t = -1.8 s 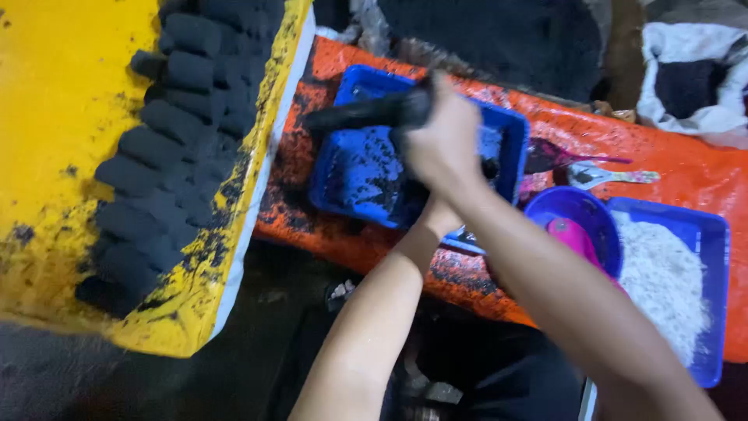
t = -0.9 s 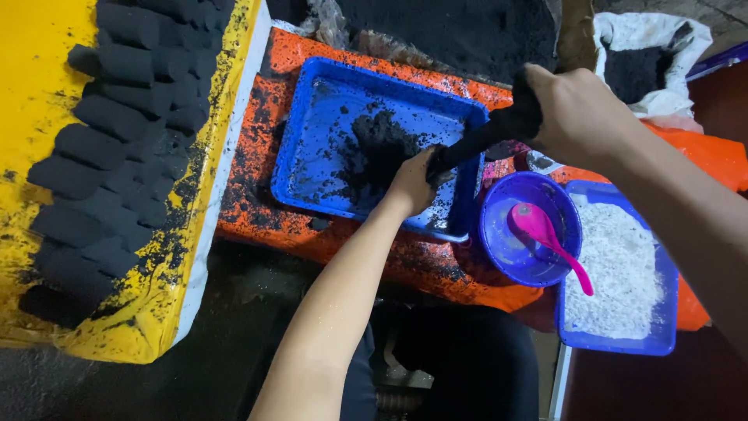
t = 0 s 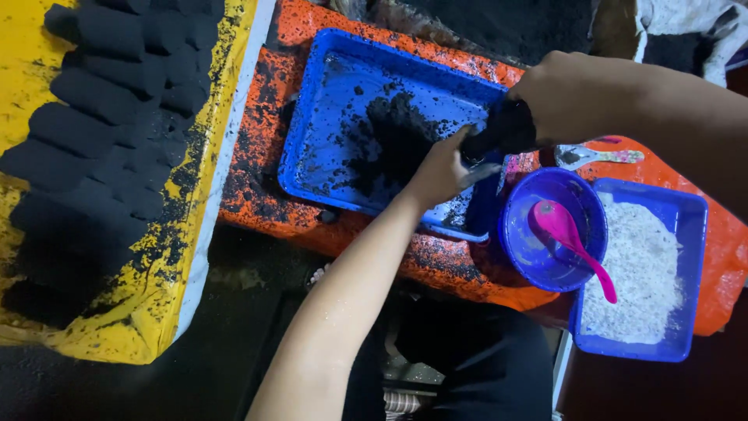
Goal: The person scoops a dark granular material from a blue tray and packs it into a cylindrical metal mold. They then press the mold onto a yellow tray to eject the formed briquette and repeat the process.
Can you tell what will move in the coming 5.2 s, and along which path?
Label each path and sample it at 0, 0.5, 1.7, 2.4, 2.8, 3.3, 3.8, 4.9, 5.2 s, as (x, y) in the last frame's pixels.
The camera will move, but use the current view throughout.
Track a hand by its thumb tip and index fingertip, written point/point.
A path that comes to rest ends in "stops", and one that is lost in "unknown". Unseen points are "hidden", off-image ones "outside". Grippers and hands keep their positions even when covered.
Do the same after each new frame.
black plunger rod: (497, 132) (486, 138) (490, 142) (488, 140) (487, 136) (488, 135) (532, 122) (517, 133) (518, 136)
left hand: (500, 169)/(483, 131) (492, 153)/(489, 139) (491, 157)/(494, 150) (492, 155)/(494, 141) (481, 156)/(485, 149) (501, 156)/(493, 137) (494, 156)/(477, 163) (494, 159)/(482, 164) (492, 159)/(485, 161)
right hand: (533, 128)/(536, 120) (522, 140)/(511, 132) (508, 138)/(523, 134) (506, 138)/(515, 133) (508, 134)/(509, 127) (493, 143)/(498, 125) (568, 115)/(574, 102) (544, 132)/(556, 128) (554, 139)/(552, 124)

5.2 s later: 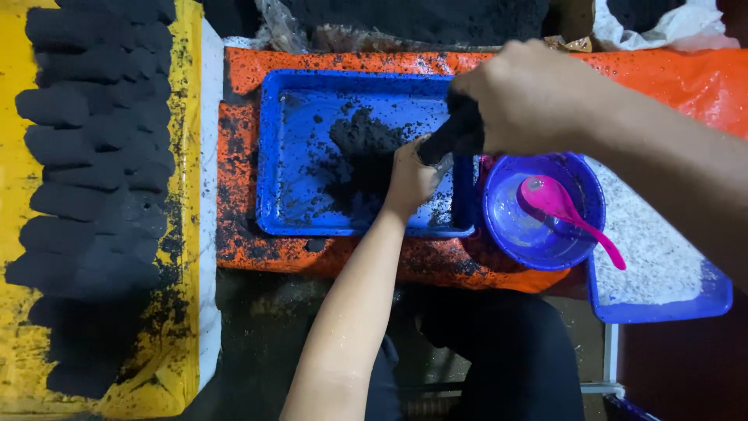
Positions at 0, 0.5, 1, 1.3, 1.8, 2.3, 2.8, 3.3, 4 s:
black plunger rod: (450, 132) (432, 145) (434, 129) (428, 135) (428, 126) (426, 122) (425, 122) (428, 125) (463, 138)
left hand: (450, 153)/(443, 156) (434, 161)/(429, 162) (453, 147)/(445, 134) (447, 154)/(441, 141) (443, 154)/(440, 142) (438, 156)/(436, 144) (446, 163)/(442, 153) (450, 160)/(443, 158) (446, 157)/(437, 168)
right hand: (485, 127)/(480, 113) (455, 142)/(458, 132) (448, 135)/(449, 123) (443, 142)/(447, 129) (440, 138)/(441, 116) (440, 144)/(443, 115) (434, 133)/(439, 113) (446, 133)/(452, 118) (494, 129)/(499, 106)

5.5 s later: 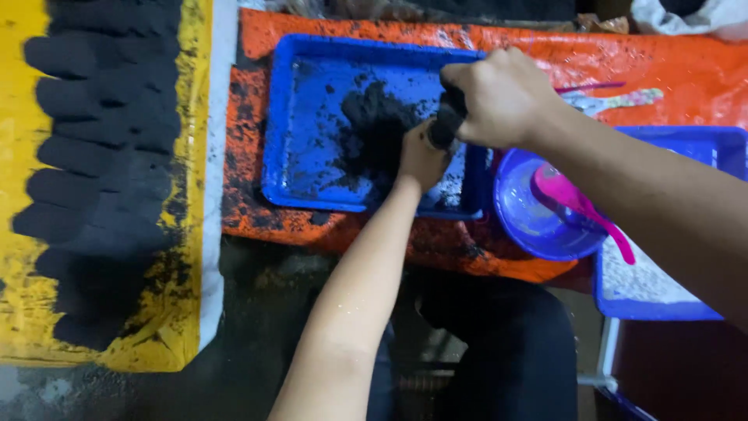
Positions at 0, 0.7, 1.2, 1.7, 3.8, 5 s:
black plunger rod: (446, 120) (440, 114) (437, 108) (441, 123) (452, 105) (446, 117)
left hand: (448, 146)/(449, 136) (449, 146)/(438, 150) (450, 153)/(440, 158) (443, 144)/(443, 144) (435, 118)/(424, 139) (432, 129)/(422, 144)
right hand: (456, 118)/(464, 99) (456, 123)/(468, 104) (454, 121)/(461, 102) (451, 130)/(466, 97) (464, 120)/(467, 75) (447, 123)/(462, 94)

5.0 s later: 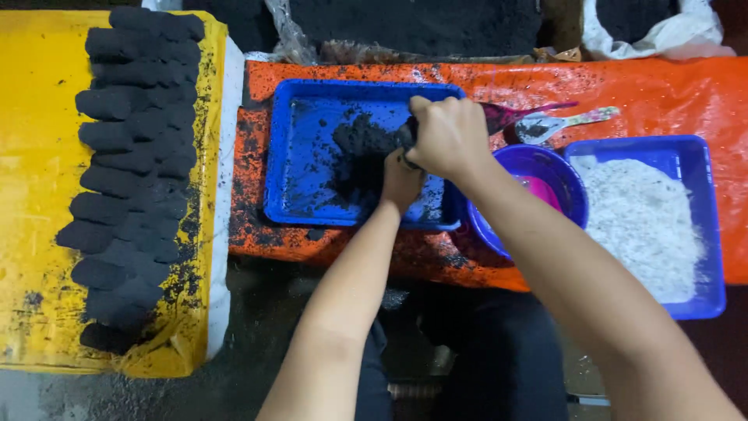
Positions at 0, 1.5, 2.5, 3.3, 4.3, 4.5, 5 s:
black plunger rod: (408, 140) (408, 130) (400, 129) (403, 156) (396, 145) (404, 150) (402, 158)
left hand: (409, 154)/(401, 167) (422, 150)/(415, 152) (436, 151)/(430, 141) (424, 169)/(415, 170) (423, 161)/(419, 167) (429, 172)/(419, 179) (431, 177)/(424, 173)
right hand: (409, 145)/(419, 121) (415, 143)/(425, 118) (411, 144)/(417, 118) (413, 156)/(408, 141) (410, 146)/(415, 132) (411, 150)/(416, 128) (413, 152)/(422, 143)

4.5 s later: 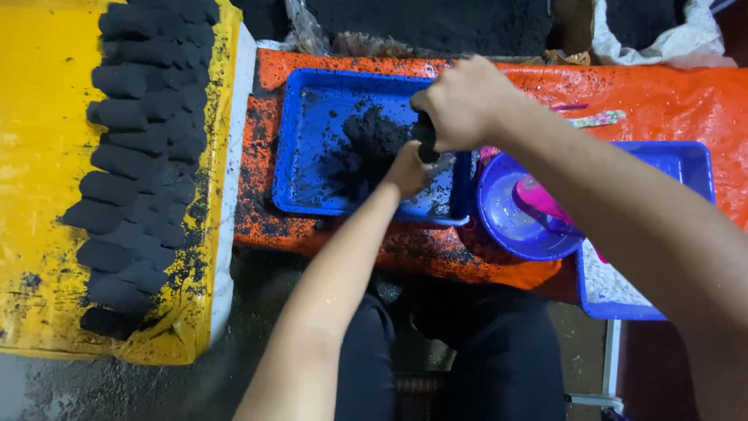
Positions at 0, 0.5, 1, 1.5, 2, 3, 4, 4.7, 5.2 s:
black plunger rod: (425, 137) (422, 145) (420, 120) (437, 142) (546, 107) (470, 198) (87, 385) (6, 349) outside
cylindrical metal mold: (427, 163) (424, 169) (428, 166) (432, 164) (425, 129) (355, 156) outside outside outside
left hand: (445, 162)/(435, 168) (444, 168)/(438, 164) (425, 160)/(423, 158) (443, 163)/(442, 158) (450, 133)/(437, 122) (360, 127)/(358, 140) outside outside outside
right hand: (434, 137)/(439, 115) (433, 140)/(443, 131) (433, 134)/(441, 118) (454, 141)/(462, 124) (612, 78)/(626, 76) (480, 240)/(477, 216) outside/(112, 385) (17, 379)/(40, 357) (10, 393)/(42, 349)

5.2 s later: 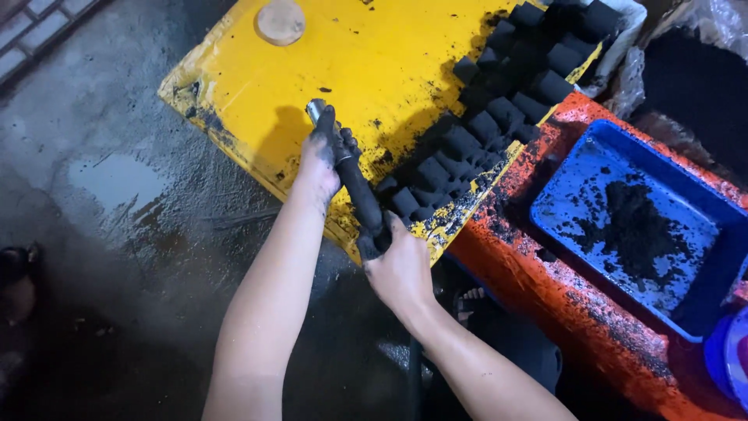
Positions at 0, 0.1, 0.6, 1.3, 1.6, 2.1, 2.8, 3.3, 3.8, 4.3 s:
black plunger rod: (361, 196) (363, 196) (358, 203) (357, 203) (354, 207) (352, 206) (344, 206) (349, 211) (353, 206) (341, 204)
cylindrical metal mold: (328, 131) (331, 131) (331, 139) (332, 138) (331, 139) (335, 148) (330, 146) (340, 152) (345, 158) (335, 163)
left hand: (333, 107)/(337, 125) (336, 108)/(339, 126) (340, 118)/(337, 135) (340, 118)/(338, 136) (340, 119)/(340, 138) (342, 129)/(346, 149) (339, 133)/(342, 150) (347, 140)/(348, 160) (355, 144)/(351, 168) (347, 155)/(349, 166)
right hand: (366, 237)/(382, 218) (366, 236)/(381, 217) (358, 240)/(376, 224) (354, 246)/(375, 225) (352, 247)/(372, 228) (343, 224)/(355, 217) (338, 221)/(345, 219) (339, 218)/(341, 219) (348, 207)/(346, 208) (337, 206)/(342, 205)

